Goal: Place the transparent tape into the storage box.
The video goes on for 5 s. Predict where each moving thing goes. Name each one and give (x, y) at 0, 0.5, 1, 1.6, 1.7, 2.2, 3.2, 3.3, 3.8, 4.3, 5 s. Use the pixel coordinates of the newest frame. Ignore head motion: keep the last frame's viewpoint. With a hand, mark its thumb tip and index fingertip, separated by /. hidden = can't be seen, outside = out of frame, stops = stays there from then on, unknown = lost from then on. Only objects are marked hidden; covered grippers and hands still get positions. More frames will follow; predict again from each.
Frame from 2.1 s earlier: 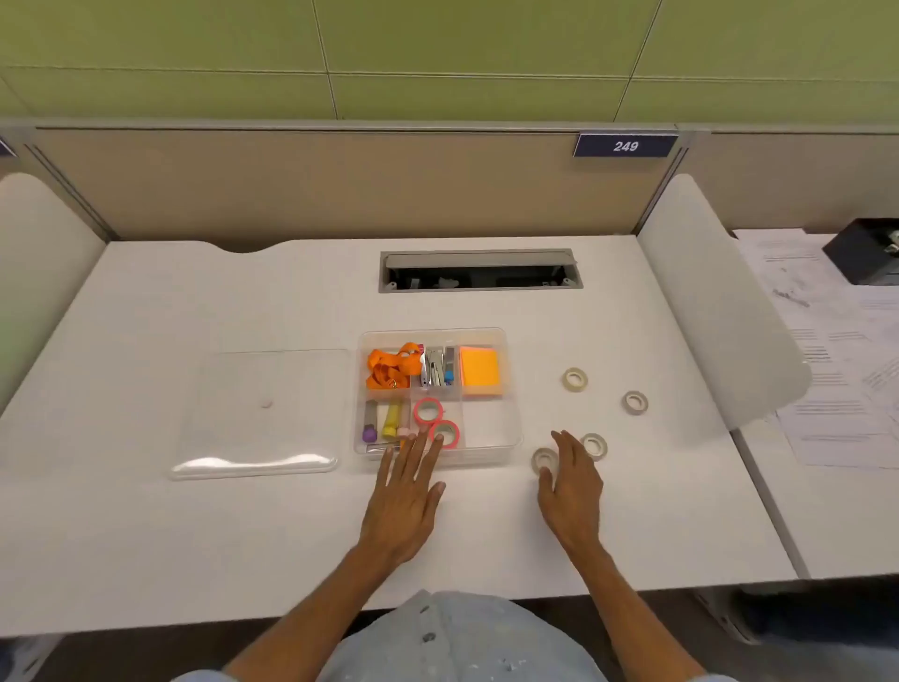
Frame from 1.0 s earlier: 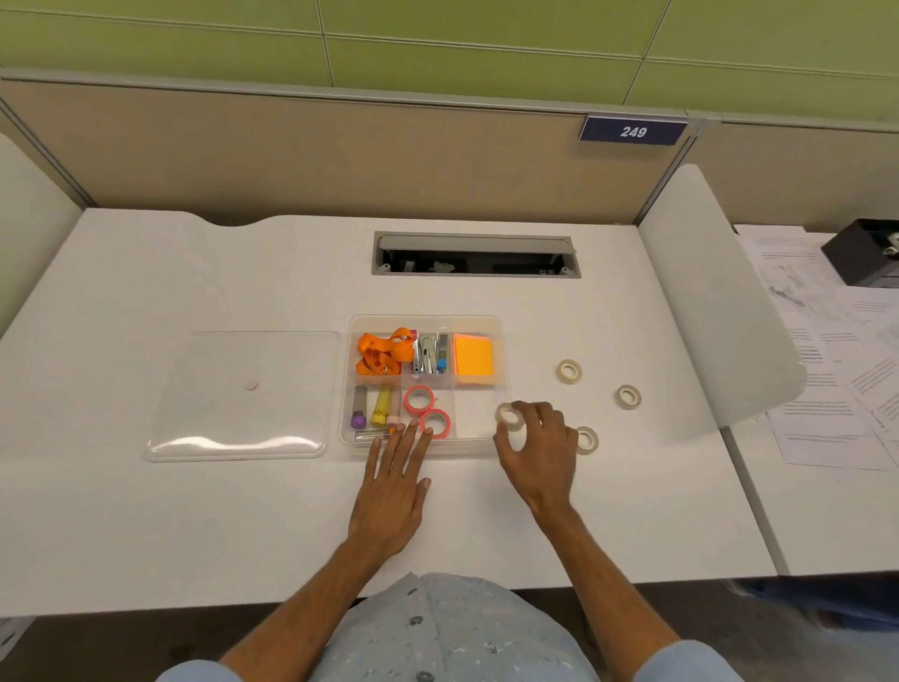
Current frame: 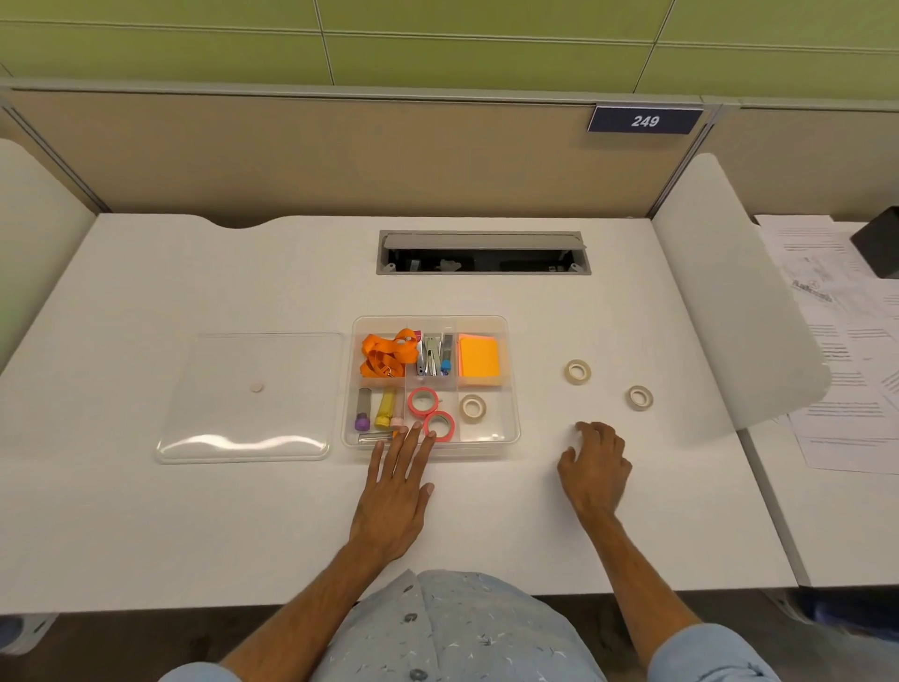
small transparent tape roll: (585, 445) (579, 445) (513, 424) (474, 433) stops
small transparent tape roll: (577, 371) (577, 371) (577, 371) (577, 371) (577, 371) (578, 371) (509, 408) (502, 414) (489, 430) stops
small transparent tape roll: (639, 398) (639, 398) (639, 398) (639, 398) (639, 398) (639, 398) (639, 398) (639, 398) (639, 398) (640, 398) (567, 407)
right hand: (576, 454)/(582, 429) (579, 461)/(583, 433) (508, 435)/(510, 404) (529, 420)/(522, 393) (544, 414)/(537, 386) (570, 406)/(583, 373) (504, 417)/(505, 406) (497, 425)/(498, 414) (545, 403)/(540, 395) (621, 434)/(637, 404) (564, 422)/(567, 406)

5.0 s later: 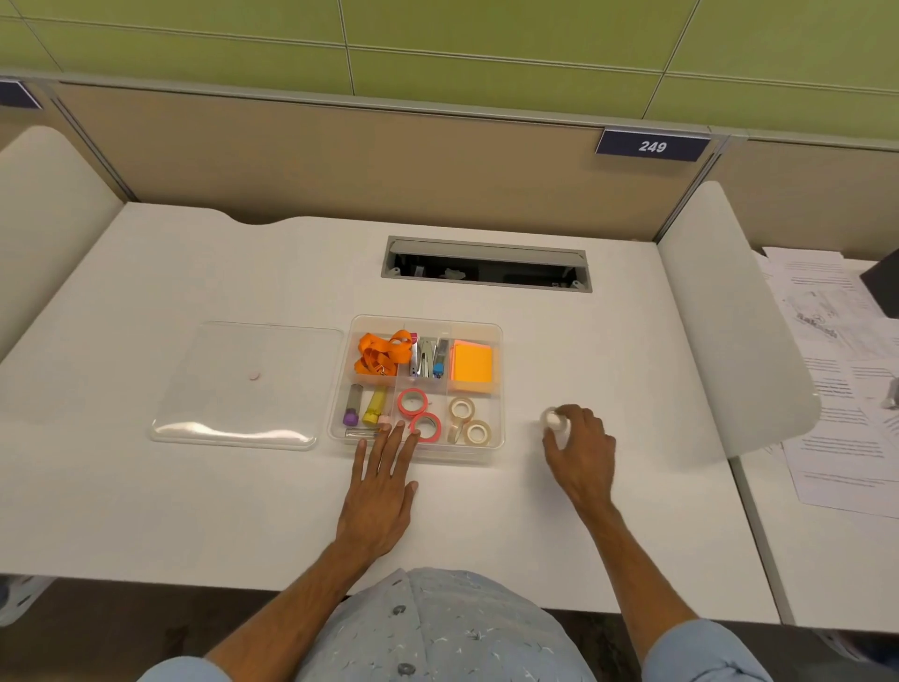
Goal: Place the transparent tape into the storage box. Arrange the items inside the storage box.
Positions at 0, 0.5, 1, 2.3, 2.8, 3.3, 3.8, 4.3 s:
small transparent tape roll: (454, 435) (454, 435) (454, 435) (454, 435) (454, 435) (464, 406) stops
small transparent tape roll: (553, 419) (484, 410) stops
right hand: (549, 434)/(555, 418) (494, 419)/(495, 392) (486, 426)/(477, 404) (473, 430)/(467, 403) (466, 426)/(457, 407) (478, 404)/(481, 397) (467, 398)/(475, 401) (455, 403)/(469, 399)

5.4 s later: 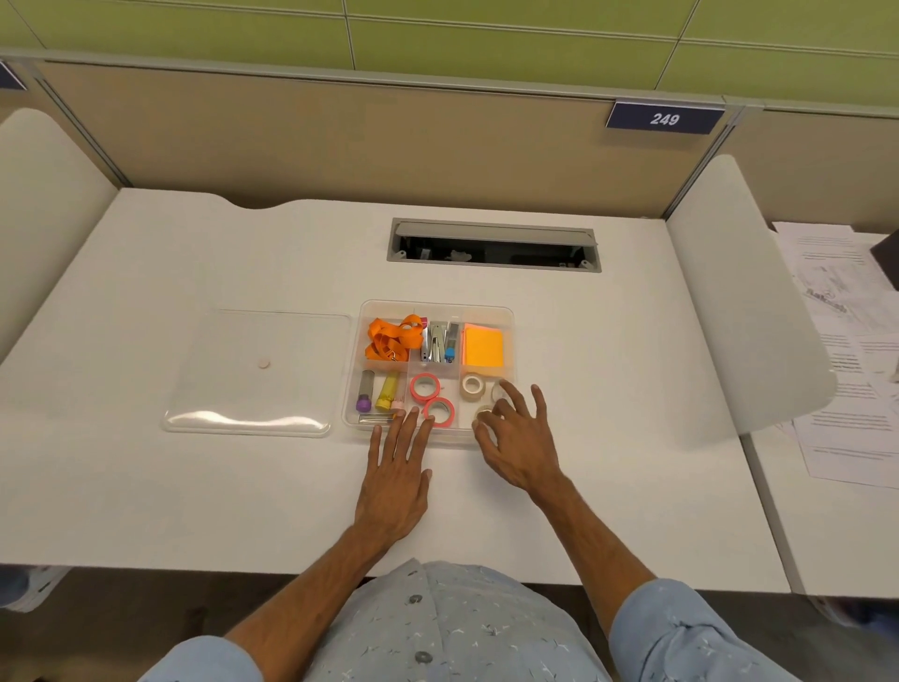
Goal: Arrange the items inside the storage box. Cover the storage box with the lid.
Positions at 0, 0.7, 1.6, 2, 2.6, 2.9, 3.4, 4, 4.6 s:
small transparent tape roll: (500, 392) (500, 392) (496, 386) (494, 385) (475, 408) (471, 416) stops
left hand: (433, 467)/(426, 419) (430, 468)/(425, 419) (428, 469)/(425, 420) (429, 470)/(426, 419) (430, 470)/(426, 419) (429, 468)/(425, 417) (429, 472)/(425, 420) (429, 470)/(426, 419) (325, 429)/(310, 388)
right hand: (479, 422)/(483, 423) (483, 416)/(484, 413) (497, 394)/(497, 374) (492, 393)/(496, 387) (477, 408)/(479, 408) (490, 399)/(487, 396) (482, 407)/(482, 410) (487, 402)/(487, 404) (362, 409)/(357, 375)

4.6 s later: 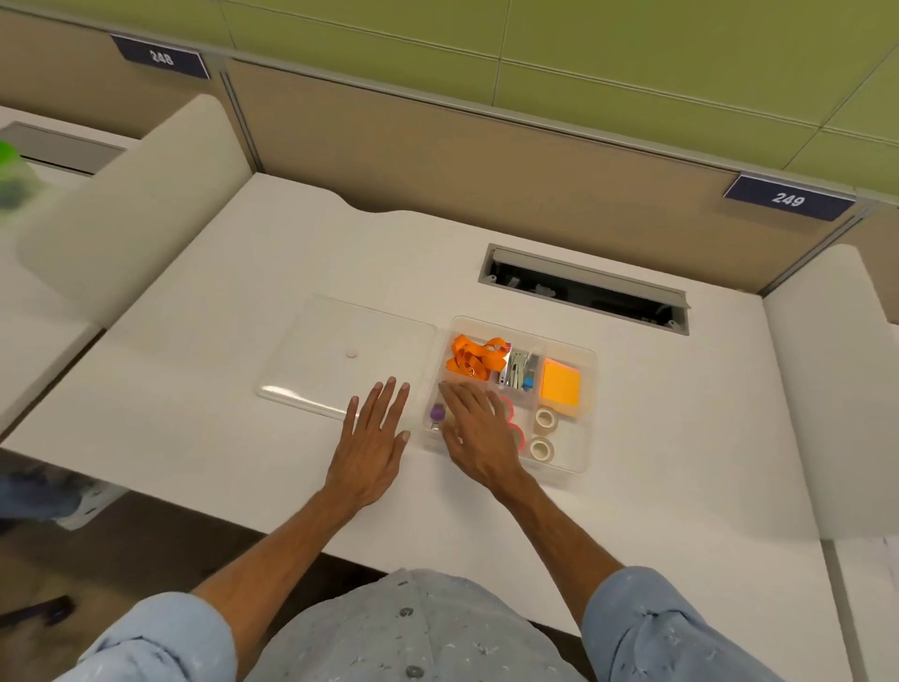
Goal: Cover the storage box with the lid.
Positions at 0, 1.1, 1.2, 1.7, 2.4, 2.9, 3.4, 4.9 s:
clear plastic box lid: (350, 359) (317, 374) (314, 373) (275, 351) (376, 367) (489, 374) (507, 385) (508, 392)
left hand: (401, 429)/(395, 387) (281, 431)/(308, 412) (268, 428)/(296, 415) (205, 365)/(161, 334) (274, 364)/(288, 347) (400, 376)/(400, 359) (428, 383)/(431, 357) (459, 400)/(443, 359)
right hand: (441, 417)/(440, 385) (380, 445)/(356, 403) (388, 436)/(363, 389) (365, 357)/(354, 346) (474, 339)/(474, 339) (579, 405)/(576, 393) (597, 410)/(597, 397) (596, 410)/(605, 403)

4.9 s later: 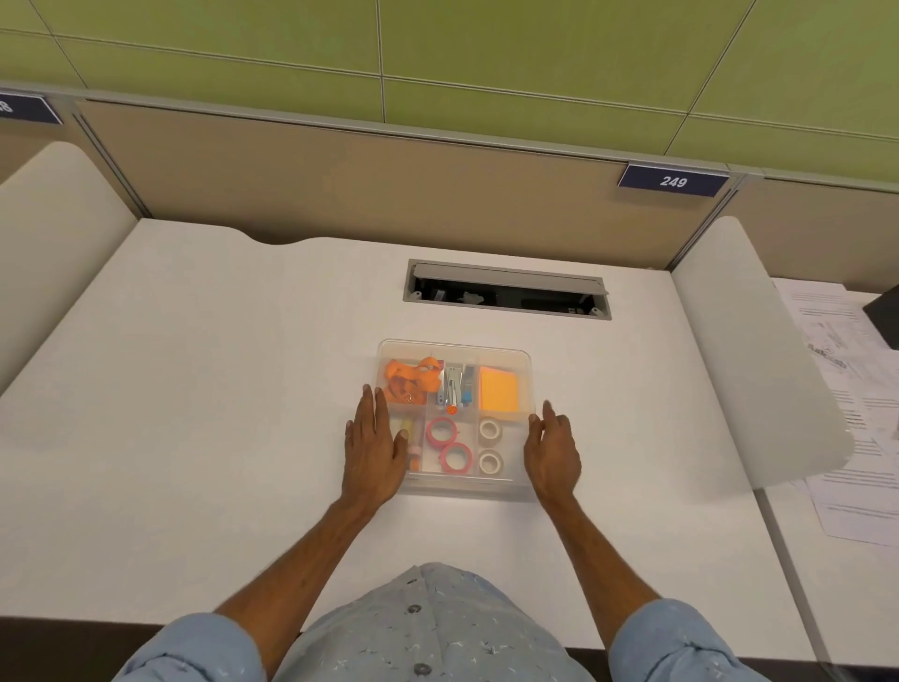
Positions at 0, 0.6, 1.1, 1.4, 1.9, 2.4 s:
left hand: (402, 432)/(379, 393) (443, 465)/(389, 408) (435, 442)/(396, 396) (424, 385)/(398, 356) (426, 377)/(409, 341) (426, 379)/(409, 342)
right hand: (539, 417)/(547, 407) (490, 444)/(528, 415) (495, 431)/(527, 400) (498, 387)/(513, 359) (491, 371)/(504, 344) (490, 373)/(503, 346)

